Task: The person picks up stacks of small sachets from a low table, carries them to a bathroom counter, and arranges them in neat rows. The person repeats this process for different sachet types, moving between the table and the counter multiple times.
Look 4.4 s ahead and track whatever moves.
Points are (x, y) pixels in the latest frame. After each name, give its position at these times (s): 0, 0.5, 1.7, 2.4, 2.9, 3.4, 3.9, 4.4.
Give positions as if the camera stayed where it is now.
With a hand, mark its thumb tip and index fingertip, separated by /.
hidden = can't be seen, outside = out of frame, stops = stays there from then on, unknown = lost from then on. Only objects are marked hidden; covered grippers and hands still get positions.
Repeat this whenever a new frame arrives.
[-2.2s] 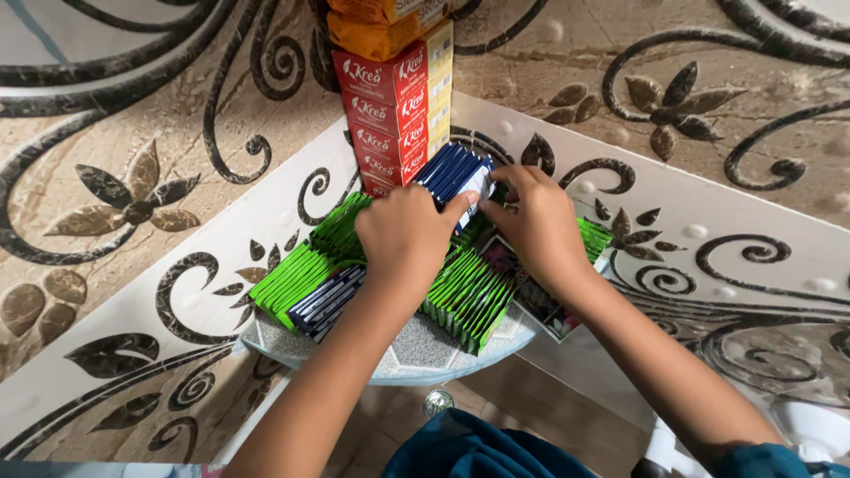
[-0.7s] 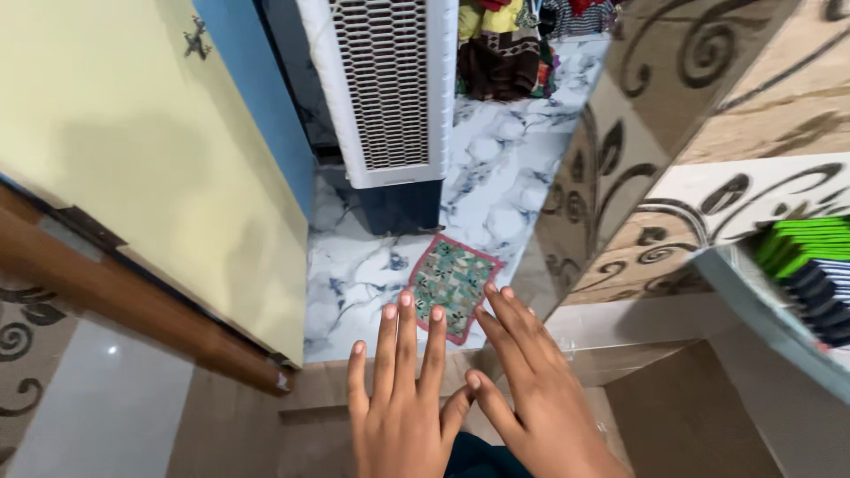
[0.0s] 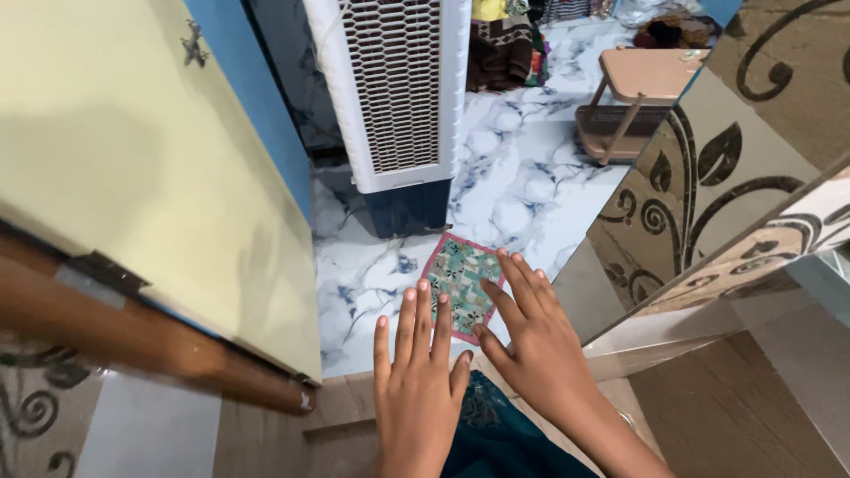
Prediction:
left hand: (469, 352)/(442, 294) (485, 284)/(465, 230) (557, 211)/(552, 155) (608, 193)/(607, 143) (647, 202)/(651, 158) (671, 199)/(671, 155) (668, 184)/(691, 132) (673, 159)/(702, 116)
right hand: (483, 329)/(487, 281) (486, 265)/(493, 226) (555, 198)/(588, 157) (612, 181)/(653, 142) (652, 190)/(692, 148) (674, 188)/(712, 144) (670, 182)/(699, 142) (676, 159)/(701, 127)

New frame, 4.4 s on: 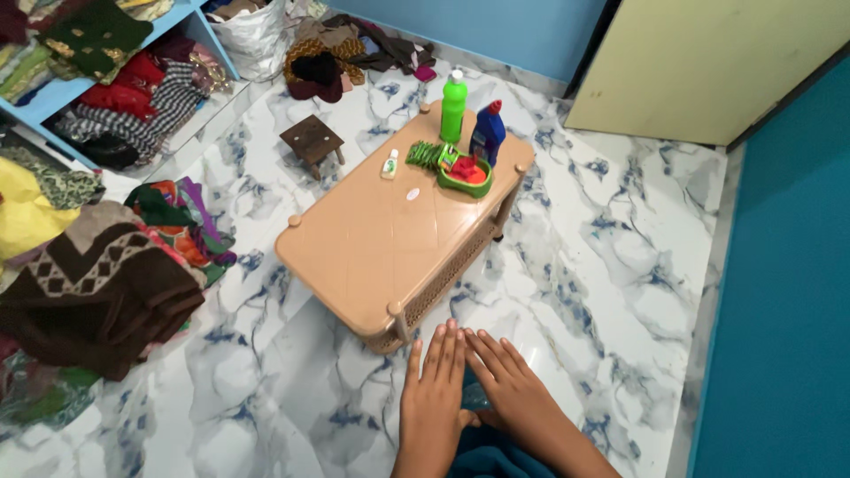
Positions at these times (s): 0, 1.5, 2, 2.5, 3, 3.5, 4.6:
strip of green shampoo sachets: (426, 155) (433, 171) (467, 67) (479, 100) (496, 151) (470, 218) (481, 224)
left hand: (472, 416)/(456, 329) (428, 283)/(417, 265) (385, 209)/(377, 195) (363, 216)/(362, 199) (475, 244)/(471, 196) (466, 184)/(476, 182) (419, 184)/(436, 167)
right hand: (476, 415)/(468, 344) (453, 188)/(452, 180) (485, 16)/(483, 4) unknown

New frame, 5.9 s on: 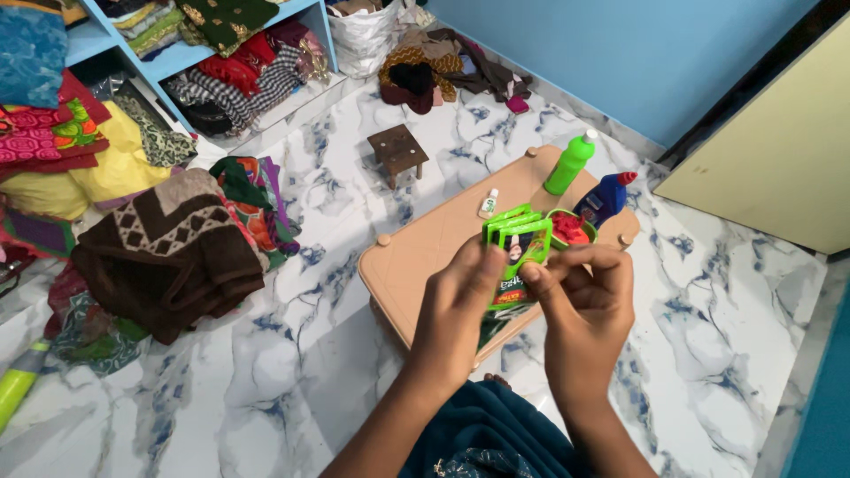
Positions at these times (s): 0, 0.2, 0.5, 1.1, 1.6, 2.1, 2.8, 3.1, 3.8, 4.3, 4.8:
strip of green shampoo sachets: (515, 255) (489, 249) (442, 216) (489, 251) (468, 223) (460, 235) (446, 236) (444, 243) (410, 208) (478, 265) (480, 257)
left hand: (500, 257)/(519, 249) (494, 245)/(501, 232) (436, 194)/(441, 174) (480, 252)/(492, 239) (463, 199)/(466, 178) (456, 234)/(464, 212) (455, 210)/(446, 189) (437, 203)/(422, 182) (406, 166)/(387, 150) (475, 239)/(467, 221) (511, 265)/(486, 229)
right hand: (535, 269)/(561, 258) (525, 261)/(533, 247) (490, 331)/(478, 316) (503, 271)/(530, 266) (497, 343)/(493, 327) (482, 258)/(489, 250) (466, 342)/(461, 317) (514, 357)/(503, 344) (502, 314)/(503, 288) (506, 275)/(523, 253) (517, 272)/(520, 257)

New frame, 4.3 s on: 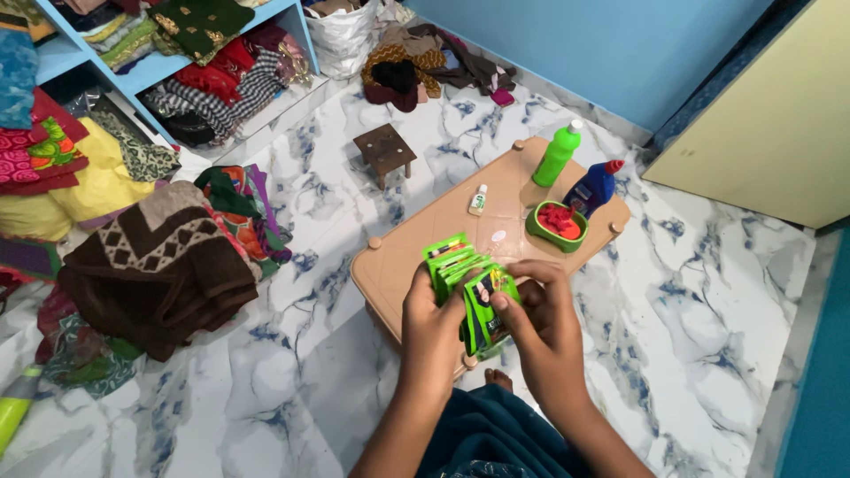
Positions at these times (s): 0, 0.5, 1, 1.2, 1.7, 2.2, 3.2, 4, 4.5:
strip of green shampoo sachets: (474, 295) (475, 285) (392, 254) (399, 265) (450, 290) (429, 275) (414, 272) (457, 298) (388, 264)
left hand: (470, 270)/(460, 249) (508, 294)/(480, 256) (403, 218)/(368, 199) (410, 231)/(377, 210) (421, 262)/(452, 259) (442, 255)/(423, 228) (419, 242)/(393, 220) (451, 271)/(452, 257) (372, 225)/(359, 215)
right hand: (503, 303)/(519, 279) (514, 299)/(516, 282) (473, 342)/(464, 333) (480, 341)/(476, 333) (462, 283)/(475, 279) (490, 306)/(469, 281) (476, 363)/(471, 345) (468, 281)/(488, 270) (459, 345)/(453, 322)

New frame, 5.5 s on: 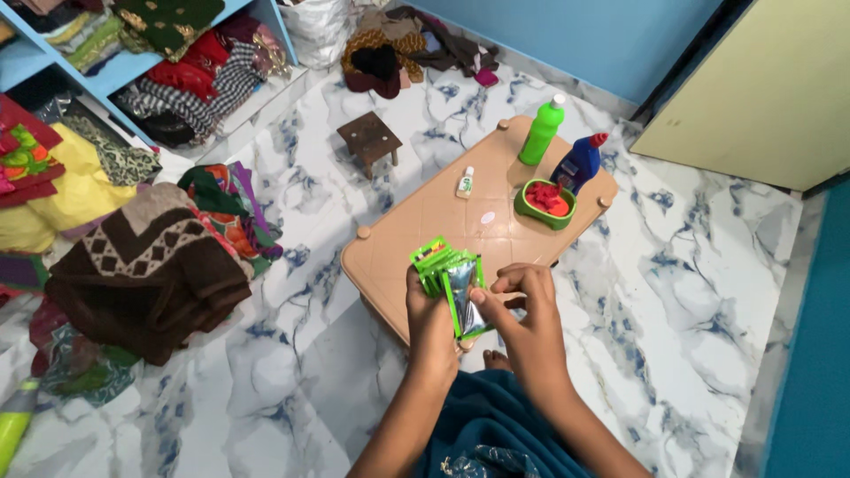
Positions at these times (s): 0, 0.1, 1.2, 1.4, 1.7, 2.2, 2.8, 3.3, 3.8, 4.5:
strip of green shampoo sachets: (452, 285) (457, 285) (493, 288) (536, 330) outside outside outside hidden hidden hidden
left hand: (461, 274)/(444, 250) (437, 258)/(451, 250) (466, 250)/(550, 241) (512, 293)/(582, 305) outside outside outside unknown
right hand: (475, 293)/(499, 284) (482, 289)/(496, 271) (478, 349)/(601, 223) (505, 387)/(654, 277) outside unknown

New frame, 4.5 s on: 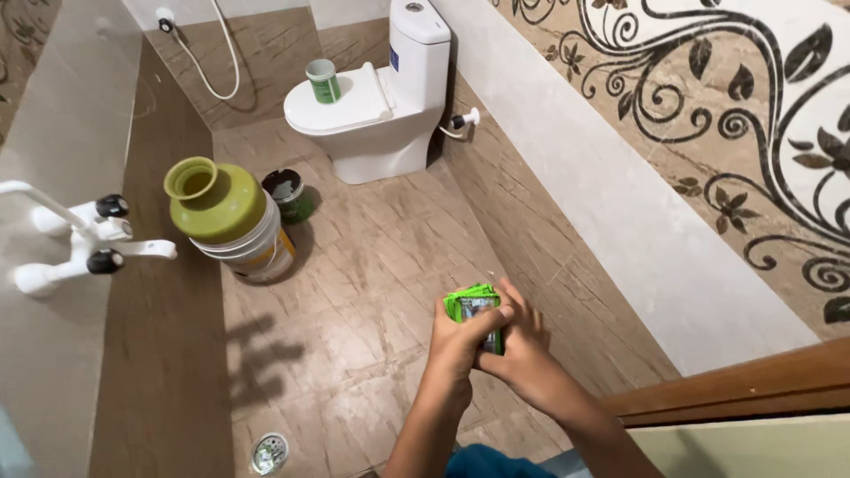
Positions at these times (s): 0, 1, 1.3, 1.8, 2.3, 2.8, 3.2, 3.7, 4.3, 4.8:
strip of green shampoo sachets: (474, 316) (450, 218) (435, 219) (406, 223) (365, 239) (302, 254) (244, 266) (161, 273) outside outside
left hand: (501, 310)/(480, 295) (447, 195)/(422, 203) (430, 201)/(407, 212) (408, 226)/(371, 227) (381, 248)/(333, 247) (316, 263)/(266, 263) (262, 275)/(202, 274) (189, 269)/(125, 299) outside outside
right hand: (470, 355)/(494, 284) (469, 237)/(458, 207) (458, 232)/(438, 210) (435, 232)/(401, 205) (395, 244)/(358, 220) (330, 255)/(291, 231) (277, 267)/(230, 232) (190, 259)/(126, 249) outside outside

